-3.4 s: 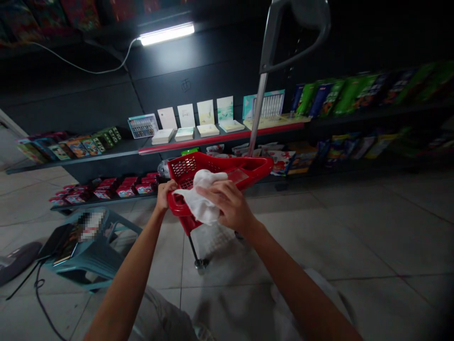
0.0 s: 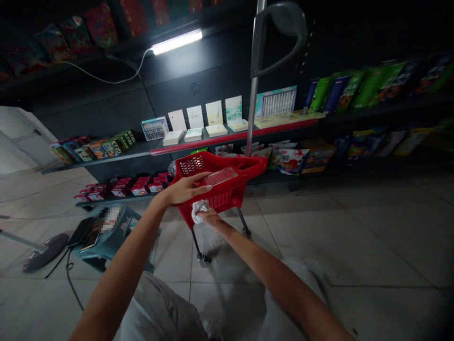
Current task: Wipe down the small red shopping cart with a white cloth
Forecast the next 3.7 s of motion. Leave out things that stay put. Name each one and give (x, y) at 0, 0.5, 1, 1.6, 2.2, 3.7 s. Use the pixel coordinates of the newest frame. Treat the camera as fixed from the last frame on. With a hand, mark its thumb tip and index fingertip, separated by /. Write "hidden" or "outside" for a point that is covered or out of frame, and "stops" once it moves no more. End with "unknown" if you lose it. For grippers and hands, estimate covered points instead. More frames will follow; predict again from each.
small red shopping cart: (213, 188) (199, 189) (182, 187) (177, 190) (181, 191) (193, 196)
white cloth: (258, 181) (261, 179) (216, 161) (214, 165) (181, 126) (229, 189)
left hand: (211, 188)/(210, 174) (168, 175)/(170, 182) (211, 179)/(208, 184) (196, 190)/(192, 197) (179, 194)/(173, 203) unknown

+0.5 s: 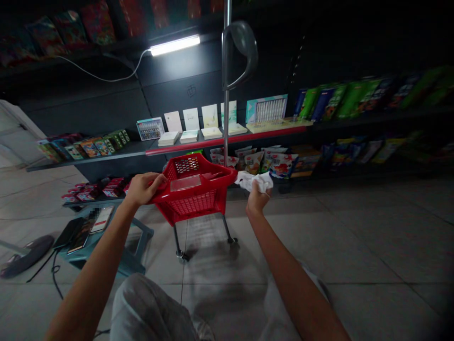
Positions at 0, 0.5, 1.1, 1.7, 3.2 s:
small red shopping cart: (194, 189) (178, 187) (173, 190) (177, 191) (188, 197)
white cloth: (254, 181) (212, 163) (210, 167) (179, 128) (223, 191)
left hand: (165, 175)/(166, 183) (207, 180)/(203, 185) (192, 191)/(187, 198) (175, 194)/(169, 203) unknown
right hand: (256, 179)/(262, 178) (212, 195)/(207, 182) (208, 180)/(218, 166) (176, 138)/(177, 131) (237, 201)/(228, 185)

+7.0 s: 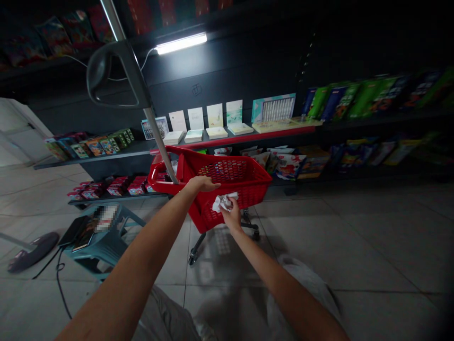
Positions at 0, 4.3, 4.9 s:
white cloth: (224, 202) hidden (252, 188)

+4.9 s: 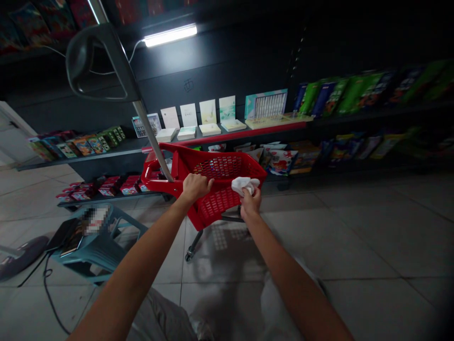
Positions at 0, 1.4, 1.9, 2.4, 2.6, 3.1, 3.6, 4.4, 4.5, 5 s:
small red shopping cart: (204, 185) (195, 186) (195, 186) (194, 186) (193, 183) (192, 183) (192, 182) (183, 184) (180, 184) (177, 189)
white cloth: (245, 186) hidden hidden hidden (215, 181) (215, 188) (232, 192) (208, 212) (206, 213) (209, 214)
left hand: (214, 179)/(202, 184) (185, 180)/(175, 184) (184, 180)/(174, 184) (184, 179)/(174, 184) (183, 179)/(173, 184) (181, 179)/(173, 185) (179, 178)/(176, 179) (182, 194)/(159, 185) (177, 194)/(156, 185) unknown

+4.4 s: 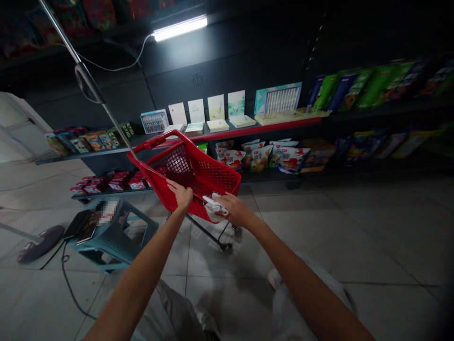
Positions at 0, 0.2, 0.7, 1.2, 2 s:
small red shopping cart: (190, 180) (187, 180) (184, 185) (186, 188) (198, 190)
white cloth: (215, 207) (212, 208) (216, 210) (215, 211) (209, 237)
right hand: (217, 211)/(211, 201) (218, 212)/(210, 203) (219, 208)/(213, 201) (224, 213)/(212, 204) (211, 234)/(209, 230)

